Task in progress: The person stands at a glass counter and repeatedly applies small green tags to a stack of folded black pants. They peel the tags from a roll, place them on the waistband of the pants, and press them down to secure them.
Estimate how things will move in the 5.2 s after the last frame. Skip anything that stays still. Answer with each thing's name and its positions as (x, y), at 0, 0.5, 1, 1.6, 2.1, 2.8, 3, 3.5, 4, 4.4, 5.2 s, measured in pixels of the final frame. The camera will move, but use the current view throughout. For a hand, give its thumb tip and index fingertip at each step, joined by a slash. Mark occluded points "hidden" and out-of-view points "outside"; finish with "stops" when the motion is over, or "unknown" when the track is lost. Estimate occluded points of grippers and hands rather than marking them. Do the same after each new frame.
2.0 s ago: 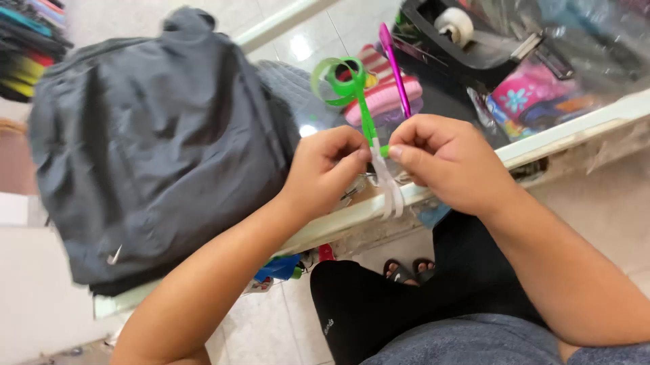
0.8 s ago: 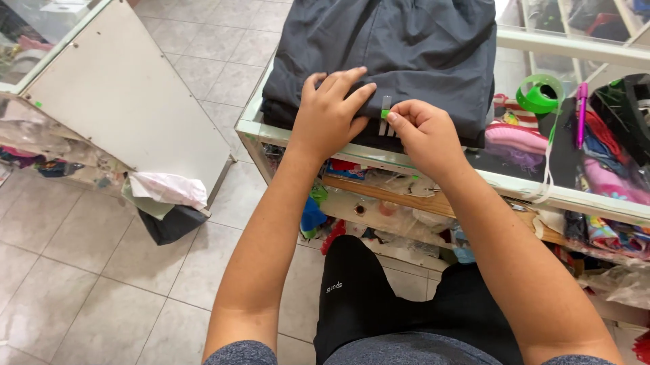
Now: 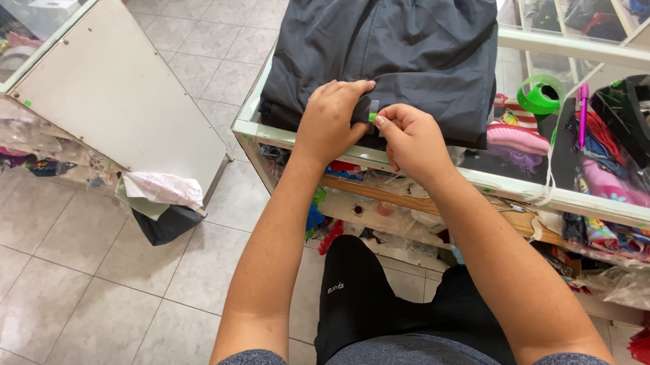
left hand: (363, 119)/(371, 84) (361, 111)/(368, 94) (360, 111)/(365, 97) (364, 109)/(361, 101) (360, 110)/(371, 99) (359, 110)/(371, 100) (358, 109)/(370, 97) (357, 109)/(371, 99) (357, 109)/(368, 105) (359, 106)/(365, 111) (359, 109)/(366, 103)
right hand: (381, 121)/(375, 124) (382, 117)/(375, 121) (378, 121)/(371, 124) (379, 119)/(373, 124) (379, 119)/(372, 125) (379, 120)/(371, 125) (380, 114)/(373, 119) (378, 121)/(371, 124) (376, 124)/(370, 127) (378, 128)/(371, 130) (384, 119)/(377, 107)

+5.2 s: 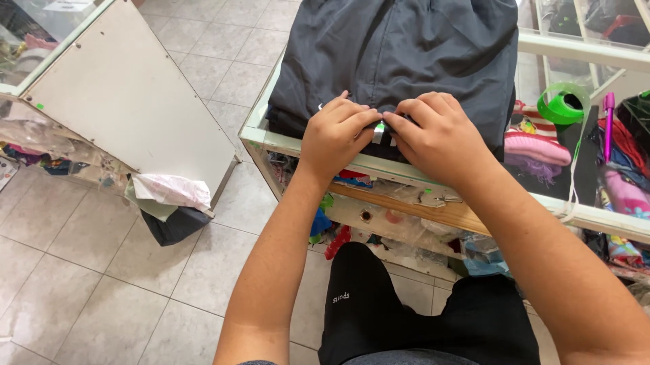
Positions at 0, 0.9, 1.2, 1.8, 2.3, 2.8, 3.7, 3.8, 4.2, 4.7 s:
small green tag with clear tape: (379, 128) hidden hidden (387, 119) stops
left hand: (370, 118)/(378, 113) (369, 117)/(385, 116) (376, 116)/(387, 115) (377, 118)/(388, 115) (381, 119)/(388, 120) (384, 118)/(389, 120) (382, 125)/(392, 117) (384, 124)/(392, 117) (386, 118)/(393, 113) (390, 119)/(392, 105)

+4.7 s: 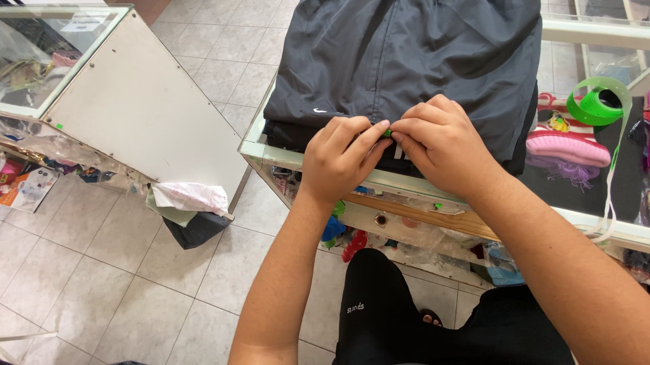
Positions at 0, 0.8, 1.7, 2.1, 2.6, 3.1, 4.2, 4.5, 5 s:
small green tag with clear tape: (387, 133) (385, 139) (388, 139) (386, 142) stops
left hand: (384, 135)/(385, 120) (380, 134)/(379, 130) (385, 137)/(383, 136) (389, 139)/(384, 134) (394, 145)/(390, 134) (385, 139)/(395, 139) (648, 166)/outside (637, 163)/outside (646, 165)/outside
right hand: (396, 132)/(393, 130) (394, 136)/(393, 134) (399, 141)/(395, 136) (396, 144)/(397, 140) (399, 150)/(410, 146) (604, 221)/(614, 212) (637, 168)/(635, 159) (641, 174)/(644, 150) (647, 175)/outside

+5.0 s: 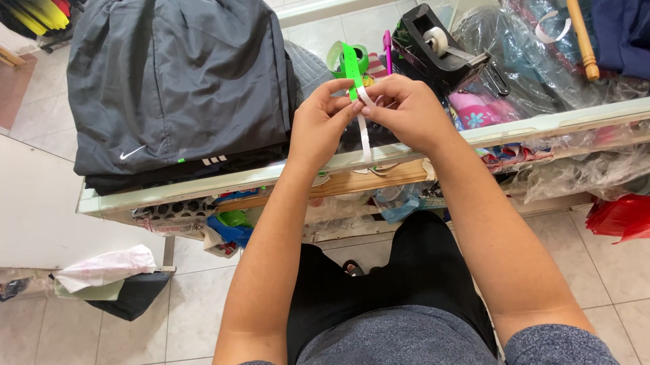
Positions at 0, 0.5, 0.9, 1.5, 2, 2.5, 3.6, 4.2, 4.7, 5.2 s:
small green tag: hidden (359, 97) (359, 99) (358, 102) (357, 99) (356, 100) (359, 108) (353, 104) (354, 103) (355, 112)
piece of clear tape: hidden hidden hidden hidden hidden hidden hidden (464, 58) (465, 55) (488, 61)
left hand: (357, 105)/(352, 80) (365, 113)/(360, 89) (363, 105)/(360, 91) (356, 106)/(353, 98) (352, 100)/(352, 93) (363, 110)/(359, 100) (357, 109)/(356, 110) (350, 111)/(351, 122) (353, 112)/(353, 115) (351, 112)/(351, 117)
right hand: (365, 111)/(359, 95) (366, 104)/(365, 101) (363, 105)/(365, 101) (363, 111)/(365, 106) (362, 114)/(370, 113) (368, 100)/(368, 103) (375, 104)/(377, 101) (474, 46)/(473, 59) (476, 50)/(472, 57) (504, 54)/(501, 62)

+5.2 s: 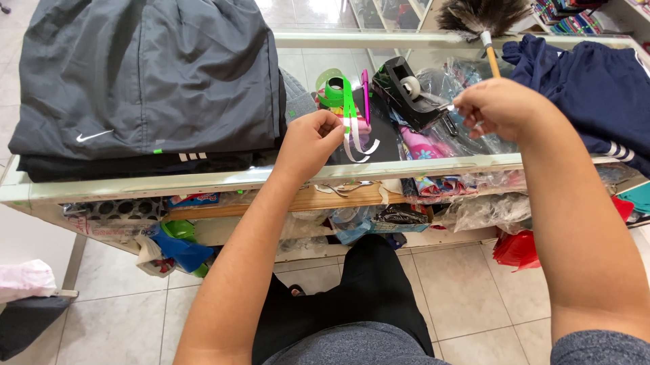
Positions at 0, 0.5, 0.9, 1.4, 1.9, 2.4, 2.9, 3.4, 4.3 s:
small green tag: (346, 129) (348, 129) (348, 129) (348, 129) (348, 130) (348, 130) (348, 132) (342, 272) (334, 296)
piece of clear tape: (447, 106) (450, 110) (451, 113) (452, 115) (447, 118) (445, 121) (403, 192) (358, 267) (331, 287)
left hand: (343, 128)/(342, 133) (344, 129)/(343, 131) (344, 128)/(344, 132) (345, 129)/(344, 132) (344, 130)/(344, 133) (344, 130)/(343, 133) (344, 131)/(343, 134) (336, 273)/(338, 271) (328, 298)/(333, 294)
right hand: (459, 104)/(456, 109) (461, 112)/(459, 118) (461, 116)/(457, 122) (464, 118)/(460, 126) (451, 129)/(447, 134) (447, 130)/(442, 133) (448, 167)/(444, 169) (366, 279)/(365, 276) (338, 299)/(333, 282)

